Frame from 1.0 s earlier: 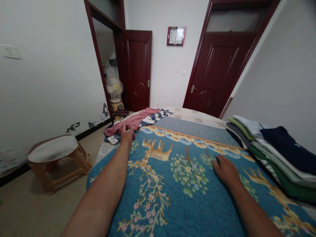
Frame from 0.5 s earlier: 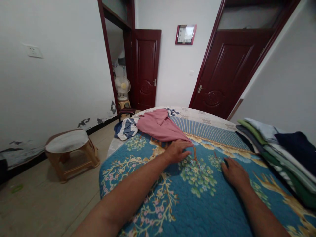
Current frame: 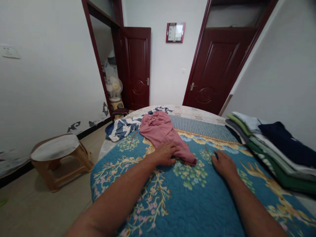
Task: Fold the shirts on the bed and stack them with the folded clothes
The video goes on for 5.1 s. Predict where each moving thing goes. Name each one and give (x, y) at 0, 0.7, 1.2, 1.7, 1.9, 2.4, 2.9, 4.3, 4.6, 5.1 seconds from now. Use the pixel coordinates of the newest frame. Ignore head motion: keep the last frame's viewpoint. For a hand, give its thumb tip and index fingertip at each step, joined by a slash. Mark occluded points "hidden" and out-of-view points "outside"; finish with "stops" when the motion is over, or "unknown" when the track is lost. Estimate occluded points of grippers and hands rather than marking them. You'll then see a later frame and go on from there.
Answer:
pink T-shirt: (162, 134) (166, 135) (177, 141) (188, 143) (184, 142) (185, 144) (182, 143) (182, 146) (182, 146) (182, 142)
left hand: (175, 161)/(181, 152) (194, 153)/(197, 159) (194, 160)/(188, 162) (172, 148)/(177, 148) (170, 138)/(172, 139) (166, 135)/(163, 141) (170, 136)/(167, 140) (153, 127)/(153, 130) (156, 127)/(155, 129) (189, 147)/(188, 155)
right hand: (214, 156)/(214, 153) (192, 162)/(189, 151) (219, 147)/(217, 145) (235, 149)/(231, 145) (226, 149)/(223, 150) (220, 148)/(217, 151) (185, 163)/(184, 159) (217, 148)/(215, 148) unknown

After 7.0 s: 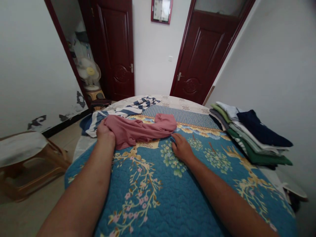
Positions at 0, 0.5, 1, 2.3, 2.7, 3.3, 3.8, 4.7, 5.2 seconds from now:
pink T-shirt: (138, 130) (143, 130) (162, 124) (167, 149) (170, 152) (188, 73) (170, 126) (175, 137) (178, 140)
left hand: (109, 114)/(109, 119) (119, 119)/(110, 113) (112, 113)/(107, 109) (130, 139)/(121, 139) (132, 138)/(125, 136) (143, 37)/(141, 47) (141, 130)/(138, 128) (146, 146)/(142, 140) (143, 158)/(144, 143)
right hand: (173, 143)/(170, 134) (175, 131)/(171, 124) (209, 114)/(208, 110) (229, 151)/(226, 155) (224, 135)/(221, 139) (249, 81)/(242, 79) (216, 144)/(212, 144) (240, 164)/(231, 156) (235, 172)/(229, 163)

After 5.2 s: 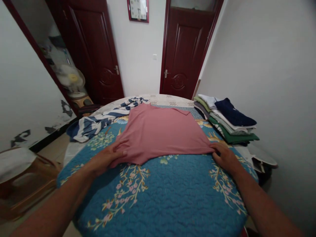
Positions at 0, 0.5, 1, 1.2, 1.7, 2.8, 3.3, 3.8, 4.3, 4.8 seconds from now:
left hand: (128, 153)/(130, 141) (125, 151)/(123, 142) (136, 181)/(132, 185) (128, 170)/(123, 175) (122, 138)/(121, 138) (139, 168)/(142, 163) (132, 162)/(130, 165) (124, 140)/(121, 142) (128, 141)/(126, 137) (132, 144)/(130, 136)
right hand: (213, 153)/(209, 147) (213, 152)/(210, 149) (217, 152)/(214, 149) (218, 153)/(215, 150) (171, 162)/(165, 159) (152, 151)/(153, 147) (150, 169)/(149, 169) (144, 173)/(141, 172) (163, 145)/(159, 139) (201, 136)/(203, 136)

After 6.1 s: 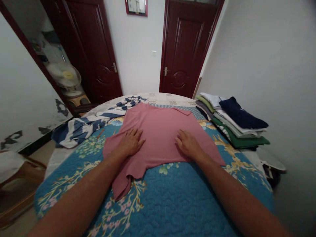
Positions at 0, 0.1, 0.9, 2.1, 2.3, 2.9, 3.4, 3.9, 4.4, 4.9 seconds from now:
pink T-shirt: (159, 135) (159, 135) (160, 137) (161, 136) (162, 137) (166, 136) (164, 136) stops
left hand: (145, 139)/(143, 131) (144, 140)/(143, 132) (130, 132)/(127, 126) (112, 147)/(113, 138) (118, 156)/(120, 145) (135, 152)/(129, 158) (140, 148)/(132, 154) (139, 149)/(134, 156) (140, 150)/(137, 155) (136, 173)/(138, 167)
right hand: (177, 138)/(177, 131) (173, 140)/(173, 133) (195, 126)/(198, 123) (213, 150)/(211, 143) (213, 150)/(211, 143) (196, 159)/(191, 155) (167, 167)/(159, 160) (144, 167)/(141, 164) (146, 167)/(145, 164) (154, 170)/(154, 168)

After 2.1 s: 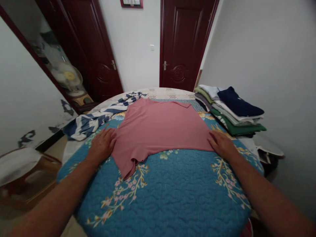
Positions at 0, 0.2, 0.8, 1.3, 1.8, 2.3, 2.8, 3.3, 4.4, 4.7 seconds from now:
left hand: (116, 139)/(116, 131) (121, 145)/(123, 137) (137, 141)/(132, 147) (141, 138)/(134, 144) (140, 139)/(136, 145) (141, 139)/(138, 144) (138, 158)/(140, 154) (136, 163)/(136, 163) (122, 159)/(125, 162) (129, 168)/(135, 160)
right hand: (209, 138)/(208, 132) (209, 138)/(207, 132) (193, 146)/(189, 143) (165, 153)/(159, 147) (146, 154)/(143, 152) (147, 154)/(146, 152) (154, 156)/(154, 155) (151, 158)/(156, 154) (157, 162)/(158, 162) (157, 160)/(156, 161)

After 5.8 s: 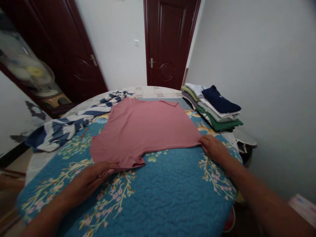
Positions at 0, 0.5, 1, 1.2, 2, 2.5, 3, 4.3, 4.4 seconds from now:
pink T-shirt: (144, 128) (150, 120) (152, 118) (151, 118) (149, 130) (152, 133) (150, 131) stops
left hand: (112, 172)/(119, 168) (116, 114)/(110, 122) (106, 120)/(107, 124) (108, 127)/(107, 125) (97, 146)/(98, 140) (101, 142)/(103, 136) (114, 127)/(112, 130) stops
right hand: (202, 145)/(197, 143) (196, 117)/(193, 121) unknown

